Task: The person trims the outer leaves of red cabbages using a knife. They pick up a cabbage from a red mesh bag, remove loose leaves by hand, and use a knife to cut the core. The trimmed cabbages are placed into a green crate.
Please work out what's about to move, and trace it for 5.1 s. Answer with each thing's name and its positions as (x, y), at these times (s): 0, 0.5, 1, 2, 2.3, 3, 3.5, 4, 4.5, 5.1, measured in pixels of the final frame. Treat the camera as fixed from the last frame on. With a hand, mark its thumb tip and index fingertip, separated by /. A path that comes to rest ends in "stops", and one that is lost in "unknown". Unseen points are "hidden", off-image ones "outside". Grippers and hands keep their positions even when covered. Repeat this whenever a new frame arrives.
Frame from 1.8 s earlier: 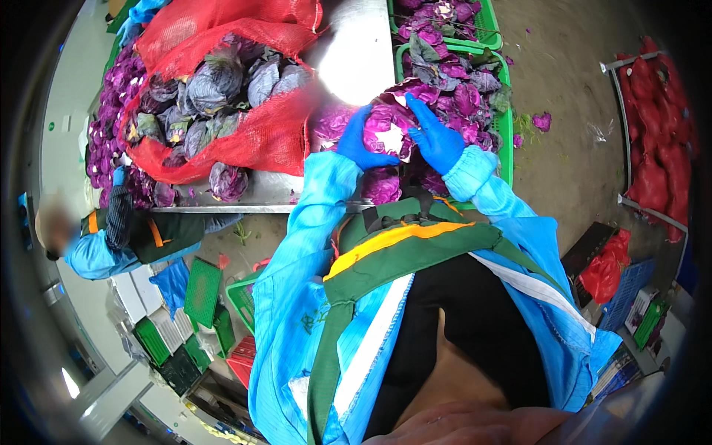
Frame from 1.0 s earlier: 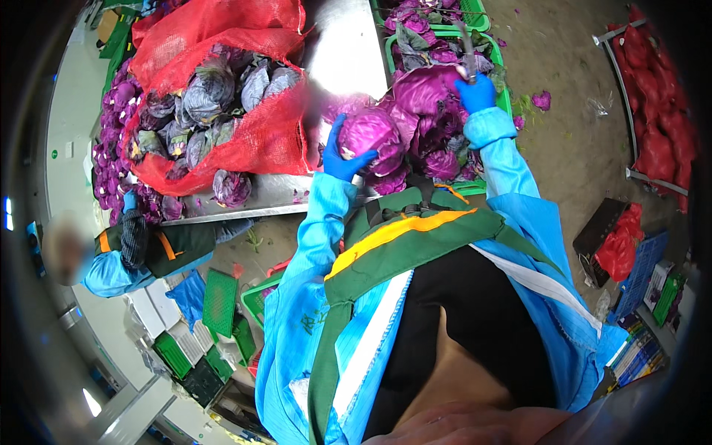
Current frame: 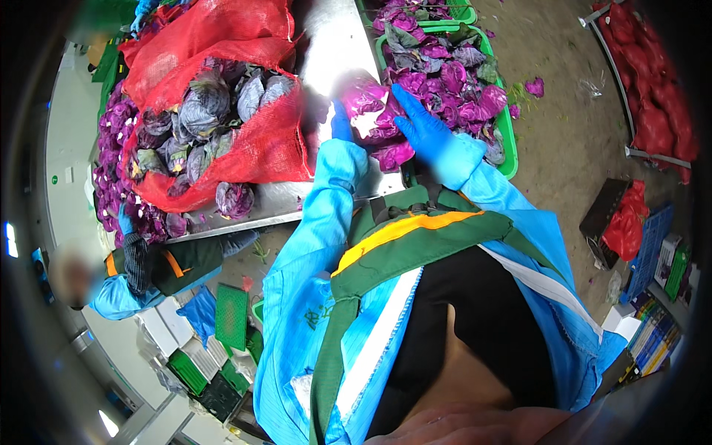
bright purple cabbage: (370, 115) (376, 111) (382, 101) (371, 106) (372, 107) (385, 143) (389, 145) (377, 142) (367, 133) (368, 143)
curved knife with wooden handle: hidden hidden hidden (400, 100) (395, 90) (401, 95) (422, 81) (423, 95) (418, 63) (388, 119)
left hand: (343, 97)/(350, 100) (356, 105)/(343, 92) (398, 130)/(361, 78) (383, 117)/(349, 94) (389, 116)/(352, 93) (391, 166)/(356, 122) (395, 172)/(362, 124) (377, 140)/(351, 120) (341, 119)/(374, 107) (378, 164)/(331, 126)
right hand: (397, 122)/(401, 88) (394, 122)/(401, 88) (400, 118)/(412, 88) (396, 110)/(402, 90) (395, 104)/(393, 75) (389, 112)/(388, 78) (414, 92)/(415, 89) (407, 103)/(417, 77) (414, 95)/(420, 74) (395, 129)/(390, 114)

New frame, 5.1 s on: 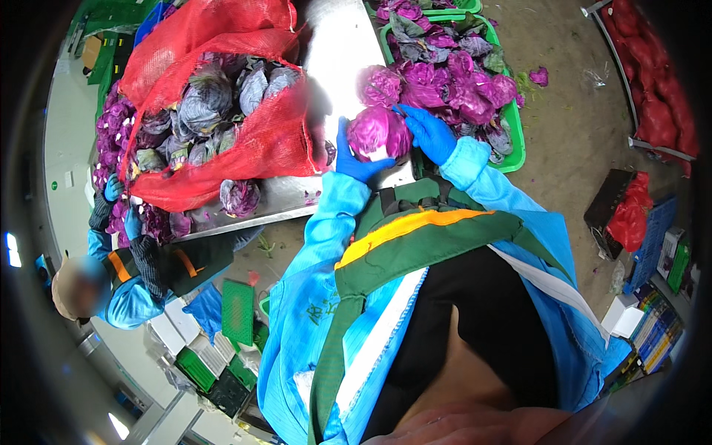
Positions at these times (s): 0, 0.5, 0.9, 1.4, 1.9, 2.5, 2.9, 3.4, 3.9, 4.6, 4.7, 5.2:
bright purple cabbage: (378, 136) (380, 112) (382, 112) (375, 119) (385, 108) (386, 115) (394, 138) (387, 140) (390, 118) (376, 118) (376, 120) (361, 123)
curved knife with wooden handle: (398, 111) hidden hidden hidden hidden (392, 80) (422, 111) (427, 112) (430, 95) (402, 109) (402, 110) (443, 96)
left hand: (389, 157)/(339, 119) (395, 129)/(355, 94) (402, 135)/(352, 96) (390, 146)/(345, 104) (407, 132)/(367, 93) (400, 147)/(360, 99) (406, 171)/(360, 125) (396, 137)/(359, 113) (395, 126)/(359, 96) (395, 140)/(344, 107) (398, 141)/(347, 111) (371, 134)/(330, 109)
right hand: (406, 122)/(400, 106) (404, 121)/(399, 96) (403, 121)/(398, 96) (429, 100)/(430, 94) (396, 114)/(385, 85) (392, 95)/(398, 72) (401, 122)/(424, 85) (425, 125)/(411, 107) (423, 110)/(422, 100) (394, 123)/(396, 92) (396, 123)/(397, 95) (431, 105)/(442, 86)

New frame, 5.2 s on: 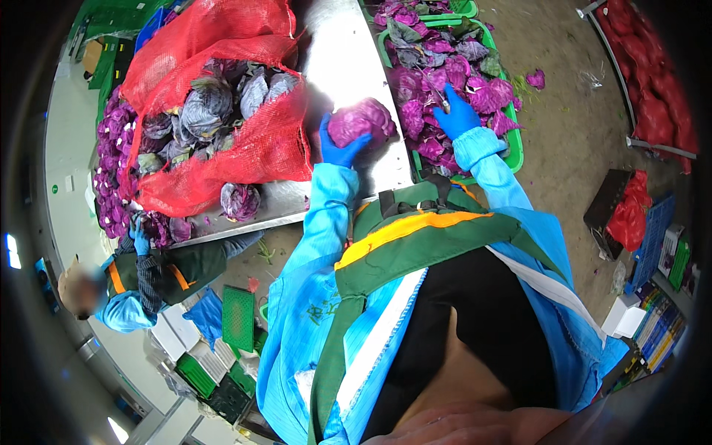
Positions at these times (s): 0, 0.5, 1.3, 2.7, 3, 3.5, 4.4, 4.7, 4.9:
bright purple cabbage: (360, 128) (358, 133) (365, 133) (174, 174) (104, 171) (97, 148) hidden hidden hidden
red cabbage with gray outer leaves: hidden hidden hidden hidden (163, 116) (163, 116) (199, 88) (166, 128) (180, 163)
curved knife with wooden handle: (441, 100) (405, 79) (383, 99) (377, 145) (397, 158) (358, 137) (194, 50) (158, 102) (182, 135)
left hand: (370, 139)/(329, 115) (361, 145)/(327, 125) (373, 151)/(337, 117) (166, 214)/(168, 167) (98, 191)/(106, 170) (103, 147)/(107, 141) (179, 94)/(182, 79) (148, 136)/(153, 122) (153, 168)/(171, 144)
right hand: (429, 109)/(439, 90) (402, 106)/(401, 98) (385, 130)/(383, 123) (360, 118)/(352, 110) (392, 123)/(395, 123) (357, 117)/(370, 99) (193, 66)/(204, 61) (158, 115)/(175, 122) (176, 147)/(193, 155)

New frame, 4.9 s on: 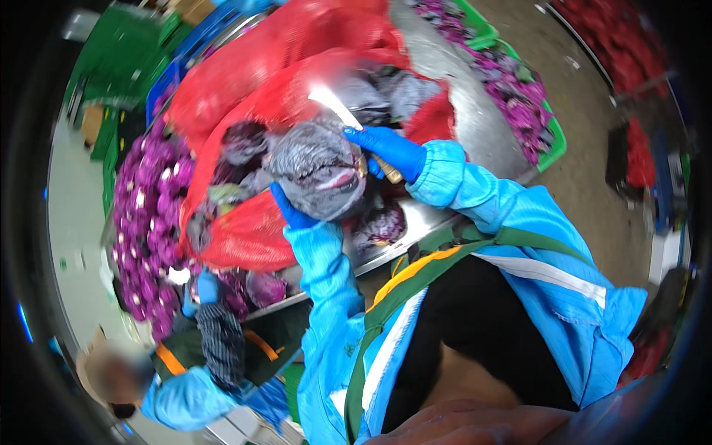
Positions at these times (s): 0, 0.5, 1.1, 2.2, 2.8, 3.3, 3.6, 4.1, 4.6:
red cabbage with gray outer leaves: (318, 170) (466, 138) (492, 139) (486, 137) (469, 151) (485, 123) (469, 129) (468, 123) (474, 124)
curved knife with wooden handle: (348, 120) (487, 100) (500, 93) (495, 131) (502, 125) (502, 89) (522, 74) (514, 133) (543, 139)
left hand: (269, 182)/(292, 153) (458, 146)/(431, 128) (500, 141)/(475, 125) (495, 130)/(464, 110) (486, 154)/(442, 157) (496, 125)/(461, 117) (470, 133)/(452, 123) (470, 119)/(439, 119) (469, 115)/(450, 107)
right hand: (347, 131)/(352, 152) (493, 112)/(479, 116) (507, 106)/(507, 99) (507, 140)/(506, 138) (509, 139)/(502, 111) (502, 103)/(501, 98) (518, 83)/(525, 68) (525, 142)/(516, 136) (542, 142)/(535, 137)

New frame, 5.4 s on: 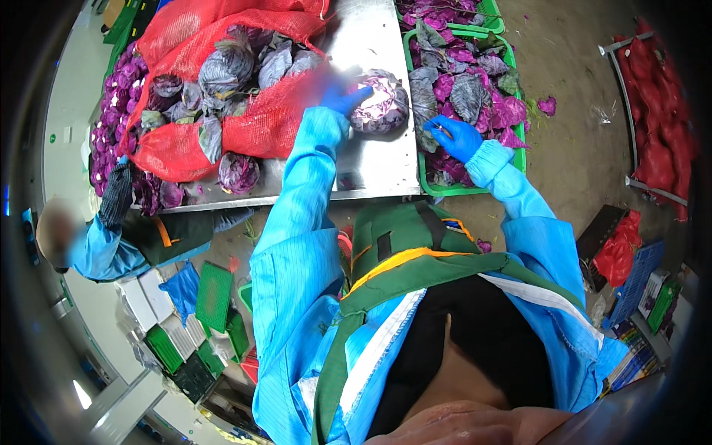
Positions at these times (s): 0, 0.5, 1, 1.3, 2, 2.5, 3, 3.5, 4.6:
red cabbage with gray outer leaves: (377, 103) (376, 103) (383, 106) (380, 101) (383, 87) (385, 89) (389, 90) (383, 101) (386, 99)
curved knife with wooden handle: (438, 129) (462, 120) (458, 105) (455, 98) (449, 79) (411, 85) (400, 69) (439, 88) (450, 128)
left hand: (371, 92)/(358, 68) (376, 95)/(362, 74) (385, 111)/(371, 75) (385, 103)/(346, 82) (399, 105)/(352, 78) (389, 113)/(367, 65) (405, 110)/(366, 63) (387, 127)/(356, 76) (401, 115)/(357, 83)
right hand: (436, 134)/(432, 127) (458, 124)/(451, 107) (427, 90)/(431, 88) (427, 86)/(430, 59) (429, 100)/(436, 101) (406, 93)/(412, 68) (399, 88)/(410, 72) (431, 99)/(440, 95) (448, 104)/(442, 107)

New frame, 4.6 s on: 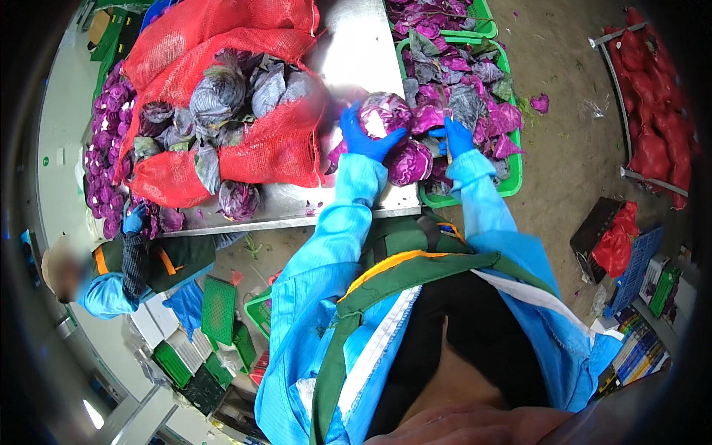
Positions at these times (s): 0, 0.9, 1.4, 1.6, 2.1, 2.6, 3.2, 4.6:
red cabbage with gray outer leaves: (384, 119) (385, 121) (389, 122) (387, 121) (388, 120) (390, 124) (392, 130) (400, 140)
curved knife with wooden handle: (448, 142) (447, 108) (399, 117) (391, 114) (395, 119) (445, 106) hidden (427, 80)
left hand: (400, 134)/(354, 103) (391, 143)/(349, 110) (406, 139)/(370, 104) (407, 139)/(371, 104) (411, 140)/(375, 102) unknown
right hand: (446, 118)/(439, 121) (432, 116)/(442, 117) (411, 134)/(415, 101) (407, 132)/(406, 100) (405, 130)/(405, 100) (432, 104)/(447, 76) (398, 130)/(397, 99) (422, 92)/(421, 76)

